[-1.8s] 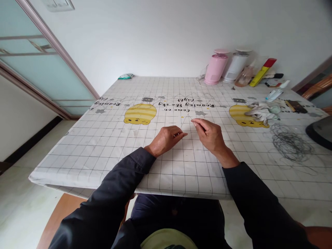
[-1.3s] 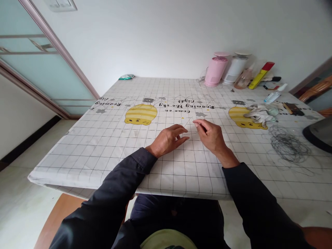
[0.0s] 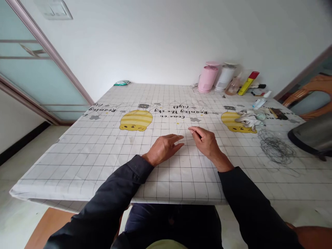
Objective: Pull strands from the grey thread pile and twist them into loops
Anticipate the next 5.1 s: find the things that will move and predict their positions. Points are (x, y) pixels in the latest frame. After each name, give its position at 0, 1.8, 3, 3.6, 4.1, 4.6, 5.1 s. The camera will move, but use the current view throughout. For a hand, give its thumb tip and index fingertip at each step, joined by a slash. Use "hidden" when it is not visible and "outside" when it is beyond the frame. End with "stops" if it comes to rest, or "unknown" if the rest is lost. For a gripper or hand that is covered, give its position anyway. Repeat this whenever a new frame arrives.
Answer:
thin grey thread strand: (186, 134) (133, 138) hidden hidden hidden hidden hidden
left hand: (183, 145)/(183, 138) (130, 141)/(135, 143) (99, 131)/(93, 124) (100, 130)/(93, 120) (173, 136)/(172, 134) (169, 136)/(168, 138) (160, 157)/(165, 155)
right hand: (192, 132)/(187, 130) (167, 133)/(168, 140) (169, 137)/(170, 141) (167, 138)/(169, 142) (188, 154)/(191, 161) (252, 165)/(246, 166) (237, 139)/(234, 139)

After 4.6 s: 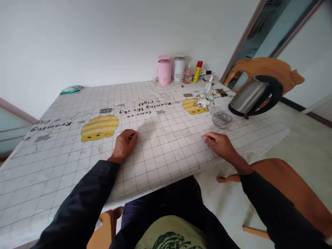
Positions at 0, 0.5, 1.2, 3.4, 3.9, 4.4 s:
left hand: (138, 134)/(139, 136) (130, 155)/(135, 151) (120, 230)/(126, 221) unknown
right hand: (206, 137)/(204, 139) (194, 120)/(193, 121) (156, 130)/(155, 131) (154, 138)/(155, 141) stops

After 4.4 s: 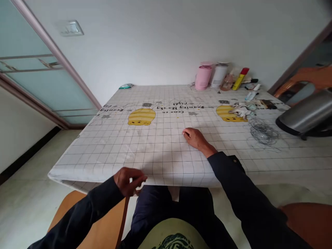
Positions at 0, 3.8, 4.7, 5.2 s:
tangled grey thread pile: (264, 133) (264, 133) (264, 133) (251, 132)
left hand: (148, 172)/(143, 182) (133, 196)/(140, 194) unknown
right hand: (184, 133)/(184, 137) (279, 145)/(280, 152) (265, 128)/(260, 129) (252, 118)/(255, 117)

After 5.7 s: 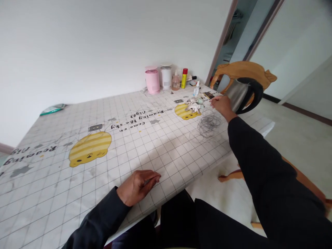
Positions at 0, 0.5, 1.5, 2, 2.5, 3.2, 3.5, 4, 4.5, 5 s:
tangled grey thread pile: (209, 124) (205, 123) (200, 128) (199, 131) stops
thin grey thread strand: hidden (214, 94) (202, 105) (207, 114) (209, 114) (116, 141) (118, 144) (117, 149) (114, 150) (113, 152)
left hand: (157, 179)/(161, 182) (166, 164)/(169, 165) (167, 152)/(167, 148) (166, 154)/(167, 151) (164, 154)/(164, 150) (109, 151)/(118, 149) (110, 148)/(116, 147) (118, 154)/(123, 154) (112, 156)/(118, 154) (112, 157)/(118, 153)
right hand: (209, 101)/(208, 103) (215, 90)/(215, 94) (207, 104)/(211, 105) (204, 113)/(207, 115) (207, 114)/(207, 116) (114, 130)/(121, 132) (127, 124)/(126, 133) (115, 148)/(117, 148) (118, 150)/(115, 149) (118, 154)/(111, 148)

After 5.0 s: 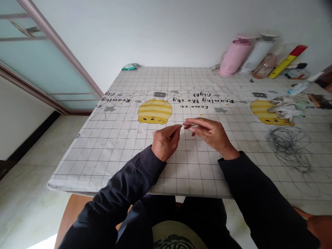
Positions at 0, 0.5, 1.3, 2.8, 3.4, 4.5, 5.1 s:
left hand: (181, 129)/(184, 127) (180, 130)/(185, 127) (180, 129)/(182, 133) (182, 126)/(177, 117) (183, 122)/(171, 120) (186, 132)/(187, 133) (182, 123)/(180, 126)
right hand: (190, 129)/(185, 120) (191, 127)/(184, 123) (190, 131)/(182, 130) (185, 125)/(188, 134) (183, 129)/(187, 137) (183, 123)/(183, 133) (186, 124)/(185, 130)

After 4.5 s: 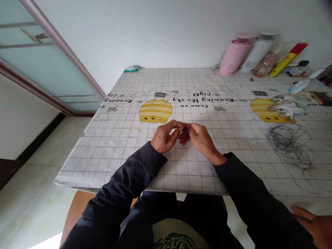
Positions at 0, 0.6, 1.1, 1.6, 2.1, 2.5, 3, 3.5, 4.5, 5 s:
thin grey thread strand: (187, 125) (181, 123) (187, 122) (186, 124) (187, 124) (192, 119) (183, 122) (184, 121) (170, 120) (126, 120)
left hand: (184, 129)/(186, 131) (180, 121)/(179, 124) (182, 132)/(182, 127) (179, 129)/(179, 130) (178, 129)/(180, 129) (177, 125)/(173, 117) (176, 124)/(177, 127) (177, 123)/(176, 127) (189, 169)/(185, 167) (187, 163)/(187, 163)
right hand: (182, 122)/(182, 131) (184, 122)/(184, 128) (194, 115)/(191, 121) (195, 116)/(192, 120) (197, 116)/(193, 121) (198, 114)/(195, 120) (192, 120)/(190, 123) (193, 120)/(191, 123) (169, 119)/(171, 120) (126, 115)/(127, 112)

